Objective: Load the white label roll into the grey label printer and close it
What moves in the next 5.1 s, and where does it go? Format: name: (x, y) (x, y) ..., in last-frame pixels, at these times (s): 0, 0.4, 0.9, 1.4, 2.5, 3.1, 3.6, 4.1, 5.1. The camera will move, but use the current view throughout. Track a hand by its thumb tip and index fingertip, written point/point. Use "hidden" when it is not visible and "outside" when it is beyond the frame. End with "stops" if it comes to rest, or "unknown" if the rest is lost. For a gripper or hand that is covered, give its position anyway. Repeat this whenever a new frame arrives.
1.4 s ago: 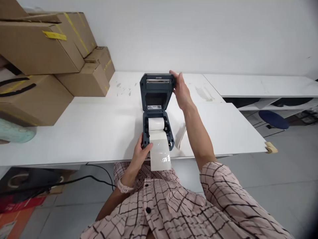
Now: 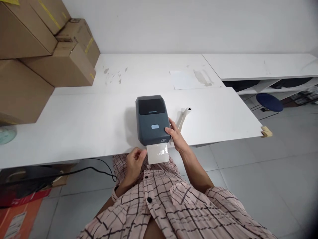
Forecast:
grey label printer: (153, 120) (153, 120) (152, 120) (152, 120) (151, 107) (151, 104) (151, 107) (151, 105) (151, 103)
wide white label roll: (158, 153) (158, 154) (157, 153) (157, 153) (157, 153) (150, 115) (174, 99) (176, 102) (175, 103)
narrow white label roll: (188, 112) (188, 112) (188, 112) (188, 112) (188, 112) (188, 112) hidden hidden (150, 114)
left hand: (146, 148)/(143, 155) (156, 154)/(151, 162) (145, 141)/(135, 127) (135, 137)/(136, 125) (142, 120)/(137, 113) stops
right hand: (165, 126)/(165, 116) (162, 126)/(168, 112) (156, 125)/(167, 107) (173, 129)/(168, 119) (156, 73)/(159, 59) (149, 122)/(141, 110) (172, 111)/(166, 87) (177, 108)/(175, 94) (148, 117)/(142, 111)

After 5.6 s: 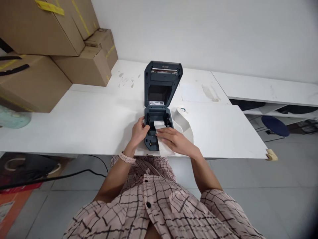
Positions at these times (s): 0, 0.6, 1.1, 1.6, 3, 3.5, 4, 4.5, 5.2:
grey label printer: (158, 111) (159, 111) (158, 111) (159, 111) (160, 125) (159, 125) (160, 126) (159, 125) (162, 122)
narrow white label roll: (160, 125) (159, 126) (158, 126) (158, 126) (162, 156) (162, 156) (163, 156) (162, 156) (162, 148)
left hand: (148, 126)/(147, 117) (150, 125)/(147, 115) (153, 124)/(148, 115) (155, 132)/(147, 120) (153, 147)/(139, 131) (154, 137)/(149, 127) (163, 155)/(154, 167) (158, 155)/(150, 166) (143, 132)/(143, 119)
right hand: (161, 139)/(154, 136) (166, 155)/(155, 140) (168, 157)/(153, 142) (159, 169)/(151, 149) (170, 132)/(174, 118) (170, 136)/(171, 126) (170, 136)/(172, 126) (164, 132)/(174, 116) (181, 132)/(180, 117)

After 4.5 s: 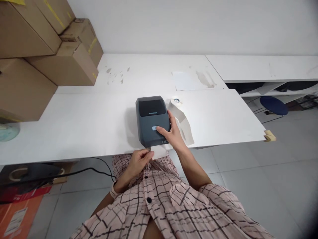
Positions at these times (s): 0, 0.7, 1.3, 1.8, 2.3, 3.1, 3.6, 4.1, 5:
grey label printer: (153, 121) (154, 118) (152, 108) (152, 106) (152, 107) (150, 108) (150, 108) (152, 107) (151, 104)
wide white label roll: (176, 104) (176, 104) (176, 104) (176, 104) (176, 104) (176, 104) (178, 103) (169, 107) (150, 115)
narrow white label roll: (158, 152) (157, 144) (157, 144) (151, 121) (212, 136) (188, 112) (183, 112) stops
left hand: (154, 151)/(147, 163) (135, 131)/(134, 116) (148, 120)/(138, 109) (143, 123)/(132, 107) (143, 122)/(133, 108) (143, 121)/(133, 110) (142, 121)/(134, 108) stops
right hand: (157, 127)/(167, 109) (174, 126)/(173, 110) (165, 84)/(168, 71) (150, 118)/(148, 119) (209, 139)/(202, 127) (185, 118)/(182, 110) (179, 111)/(176, 97) unknown

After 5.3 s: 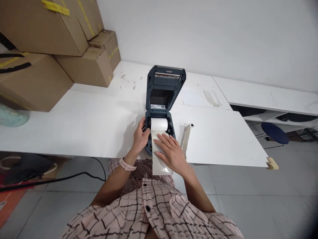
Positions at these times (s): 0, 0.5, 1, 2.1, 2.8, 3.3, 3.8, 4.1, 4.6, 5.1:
grey label printer: (160, 114) (160, 114) (161, 114) (160, 130) (161, 130) (161, 130) (160, 131) (160, 130) (162, 131) (165, 127)
wide white label roll: (159, 125) (159, 125) (162, 164) (162, 164) (162, 164) (166, 169) (167, 172) (168, 167) stops
left hand: (148, 128)/(145, 116) (150, 126)/(146, 117) (157, 146)/(145, 132) (153, 140)/(145, 129) (151, 148)/(145, 137) (165, 169)/(156, 175) (164, 169)/(155, 175) (147, 155)/(146, 164) (146, 147)/(143, 134) (142, 139)/(143, 125)
right hand: (155, 152)/(152, 140) (155, 153)/(153, 142) (176, 129)/(176, 114) (172, 140)/(172, 131) (173, 142)/(172, 132) (172, 141)/(173, 130) (163, 134)/(174, 116) (164, 135)/(174, 118) (183, 141)/(179, 130) (194, 134)/(183, 121)

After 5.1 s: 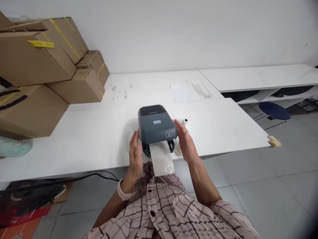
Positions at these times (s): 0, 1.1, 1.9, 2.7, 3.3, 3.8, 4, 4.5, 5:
grey label printer: (157, 127) (153, 115) (154, 119) (153, 119) (153, 117) stops
wide white label roll: (161, 158) (151, 126) (174, 114) stops
narrow white label roll: (185, 121) (185, 121) (185, 121) (185, 121) (157, 128) (154, 131) stops
left hand: (138, 143)/(137, 130) (143, 133)/(144, 129) (143, 134)/(144, 128) (143, 134)/(144, 128) (143, 134)/(145, 128) (144, 133)/(145, 128) (144, 133)/(145, 126) (148, 131)/(134, 123) (149, 130)/(134, 123)
right hand: (185, 129)/(174, 118) (152, 128)/(146, 120) (173, 123)/(168, 98) (187, 121)/(185, 111) (160, 132)/(152, 125) (159, 148)/(153, 144) (160, 170)/(155, 149) (165, 158)/(156, 156) (164, 158)/(156, 156)

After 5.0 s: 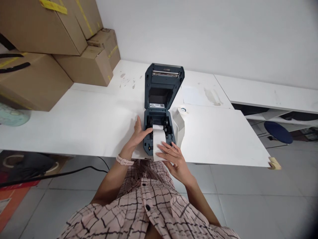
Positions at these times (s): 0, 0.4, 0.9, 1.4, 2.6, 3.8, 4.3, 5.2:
grey label printer: (160, 114) (160, 114) (159, 115) (160, 128) (159, 129) (159, 124) (159, 115) (158, 116)
narrow white label roll: (158, 128) (158, 128) (158, 129) (158, 129) (161, 159) (157, 129) (157, 129) (198, 133)
left hand: (153, 127)/(138, 116) (153, 126)/(138, 115) (153, 157)/(143, 136) (141, 147)/(137, 134) (165, 161)/(158, 167) (146, 140)/(144, 131) (151, 127)/(145, 120) (146, 129)/(145, 113)
right hand: (163, 159)/(155, 155) (163, 158)/(155, 155) (190, 82)/(191, 66) (174, 130)/(172, 120) (166, 138)/(173, 124) (184, 107)/(182, 95) (160, 107)/(157, 101) (196, 138)/(191, 128)

